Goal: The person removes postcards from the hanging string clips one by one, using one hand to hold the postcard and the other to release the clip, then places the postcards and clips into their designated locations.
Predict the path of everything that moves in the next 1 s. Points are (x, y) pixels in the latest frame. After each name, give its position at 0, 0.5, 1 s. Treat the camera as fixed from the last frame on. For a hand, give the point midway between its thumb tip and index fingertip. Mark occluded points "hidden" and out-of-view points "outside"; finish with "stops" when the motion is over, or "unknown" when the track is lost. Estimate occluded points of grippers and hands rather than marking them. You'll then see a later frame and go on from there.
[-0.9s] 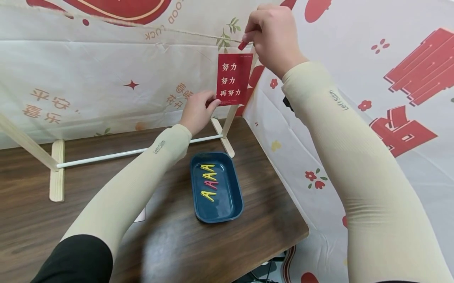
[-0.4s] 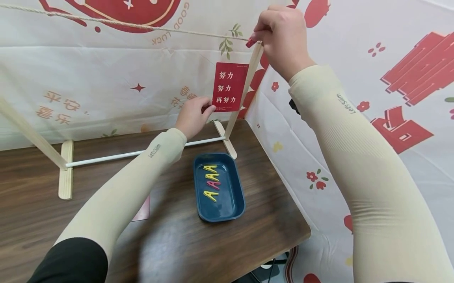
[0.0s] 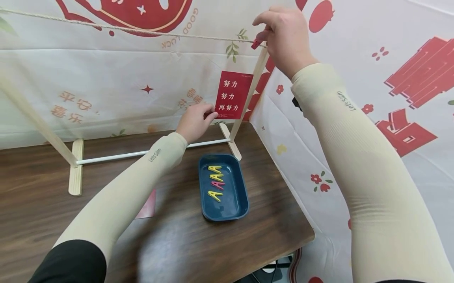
red postcard with white Chinese text: (233, 95) (219, 101) (191, 124)
red clothespin clip: (257, 42) (262, 36) (251, 77)
left hand: (225, 115) (213, 123) (182, 146)
right hand: (264, 25) (267, 31) (262, 76)

